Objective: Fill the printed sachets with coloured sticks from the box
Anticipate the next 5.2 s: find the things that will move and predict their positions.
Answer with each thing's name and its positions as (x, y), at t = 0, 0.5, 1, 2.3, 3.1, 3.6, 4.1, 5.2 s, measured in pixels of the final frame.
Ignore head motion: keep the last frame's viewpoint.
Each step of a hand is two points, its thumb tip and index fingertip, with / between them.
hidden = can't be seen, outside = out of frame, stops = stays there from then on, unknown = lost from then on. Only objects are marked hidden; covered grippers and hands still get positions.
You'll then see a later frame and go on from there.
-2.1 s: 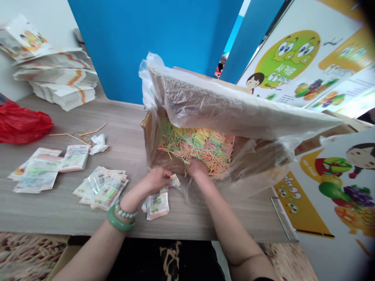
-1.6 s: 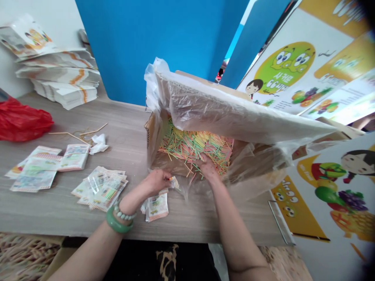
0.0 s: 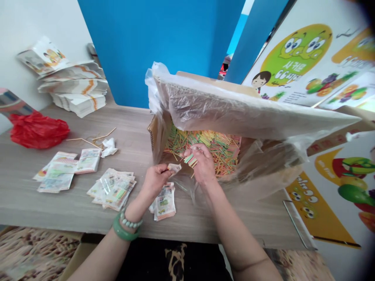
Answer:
printed sachet: (173, 169) (175, 173) (183, 162) (121, 192) (100, 192) (108, 180) hidden hidden
printed sachet: (165, 202) (165, 202) (165, 202) (165, 202) (165, 202) (165, 202) (164, 203) (165, 182)
bunch of coloured sticks: (191, 159) (180, 165) (183, 159) hidden hidden hidden hidden hidden
left hand: (174, 171)/(172, 176) (178, 174)/(174, 178) (188, 164)/(186, 168) (123, 187)/(124, 186) (94, 189)/(100, 188) (112, 186)/(119, 185) (123, 189)/(124, 179) (166, 173)/(162, 173)
right hand: (193, 148)/(191, 149) (185, 153)/(185, 156) (182, 152)/(180, 158) (167, 197)/(172, 192) (148, 205)/(150, 204) (126, 197)/(131, 194) (166, 199)/(171, 194) (181, 154)/(177, 149)

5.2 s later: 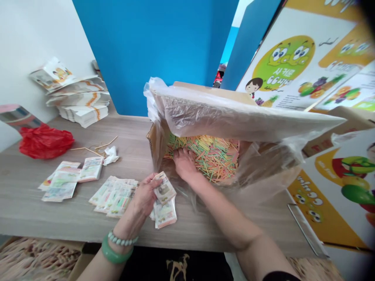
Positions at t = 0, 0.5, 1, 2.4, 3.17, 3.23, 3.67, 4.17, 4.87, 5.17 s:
printed sachet: (164, 188) (158, 192) (157, 197) (168, 195) (189, 169) (188, 166) (185, 170) (171, 168) (168, 185) (167, 185)
bunch of coloured sticks: hidden hidden hidden (193, 147) hidden hidden hidden (183, 161) (179, 160) (181, 157)
left hand: (165, 179)/(162, 179) (164, 183)/(164, 181) (166, 187)/(164, 187) (174, 187)/(171, 187) (186, 166)/(187, 170) (185, 165)/(186, 169) (185, 166)/(184, 169) (174, 161)/(171, 162) (173, 178)/(174, 177) (174, 179)/(174, 179)

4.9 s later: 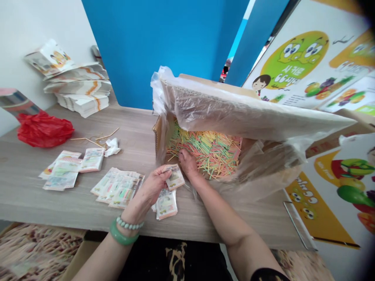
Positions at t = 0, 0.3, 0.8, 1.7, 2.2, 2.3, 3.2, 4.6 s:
printed sachet: (174, 177) (174, 178) (173, 177) (180, 181) (179, 181) (179, 182) (179, 183) (170, 180)
bunch of coloured sticks: (181, 155) (184, 151) (180, 152) (183, 168) (185, 167) (185, 168) (185, 172) hidden
left hand: (176, 172)/(176, 170) (177, 173)/(176, 173) (177, 172)/(177, 172) (181, 180)/(178, 184) (182, 180)/(175, 187) (184, 181)/(175, 187) (182, 183)/(179, 189) (171, 171)/(177, 169)
right hand: (180, 153)/(180, 155) (184, 147)/(184, 149) (178, 152)/(177, 154) (188, 153)/(186, 155) (189, 150)/(192, 155) (189, 152)/(191, 157) (183, 155)/(185, 157) (179, 173)/(181, 178)

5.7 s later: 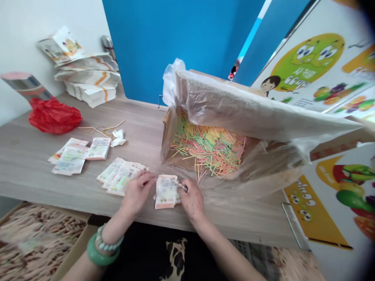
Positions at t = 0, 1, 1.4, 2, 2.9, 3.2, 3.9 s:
printed sachet: (167, 190) (175, 176) (174, 176) (175, 174) (177, 170) (176, 172) (175, 178)
bunch of coloured sticks: hidden hidden (207, 146) (190, 153) (196, 154) (192, 153) (181, 161)
left hand: (154, 178)/(157, 176) (180, 172)/(178, 173) (179, 171)/(177, 171) (179, 168)/(177, 167) (181, 166)/(179, 168) (180, 169)/(176, 171) (177, 174)/(174, 178)
right hand: (181, 187)/(181, 188) (196, 149)/(197, 148) (208, 140)/(205, 142) (188, 151)/(186, 153) (200, 143)/(200, 145) (195, 143)/(193, 146) (184, 153)/(184, 157)

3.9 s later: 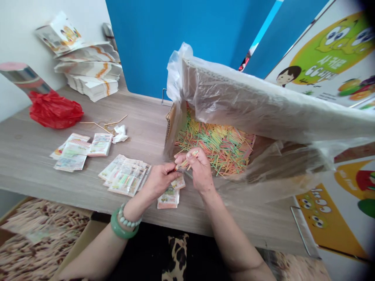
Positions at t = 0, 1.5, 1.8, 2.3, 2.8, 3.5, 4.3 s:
printed sachet: (178, 180) (179, 182) (179, 186) (175, 186) (174, 180) (172, 172) (177, 177)
bunch of coloured sticks: (185, 162) (188, 164) (185, 168) (183, 170) (185, 168) (193, 159) (187, 160)
left hand: (180, 174)/(177, 179) (182, 175)/(175, 181) (182, 180)/(176, 185) (180, 182)/(175, 189) unknown
right hand: (189, 154)/(188, 157) (194, 155)/(193, 159) (186, 154)/(187, 159) (180, 155)/(182, 159) (189, 155)/(189, 159) (192, 152)/(191, 153) (190, 154)/(189, 156)

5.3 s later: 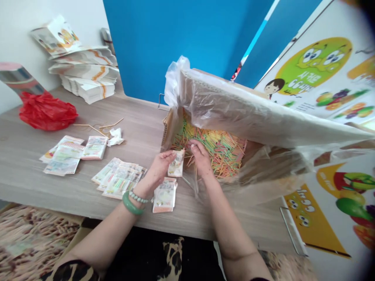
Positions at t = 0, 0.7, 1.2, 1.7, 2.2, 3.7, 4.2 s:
printed sachet: (176, 163) (172, 176) (171, 174) (171, 177) (171, 169) (157, 182) (117, 183)
few pink sticks: hidden hidden (197, 155) (180, 163) (177, 163) hidden hidden
left hand: (180, 156)/(181, 156) (177, 168)/(174, 172) (171, 168)/(173, 172) (172, 170)/(174, 174) (171, 167)/(175, 167) (157, 180)/(159, 182) (121, 175)/(122, 179)
right hand: (192, 147)/(187, 143) (192, 163)/(188, 162) (194, 153)/(193, 155) (184, 158)/(183, 159) (176, 162)/(178, 162) (153, 187)/(151, 184) (170, 192)/(175, 189)

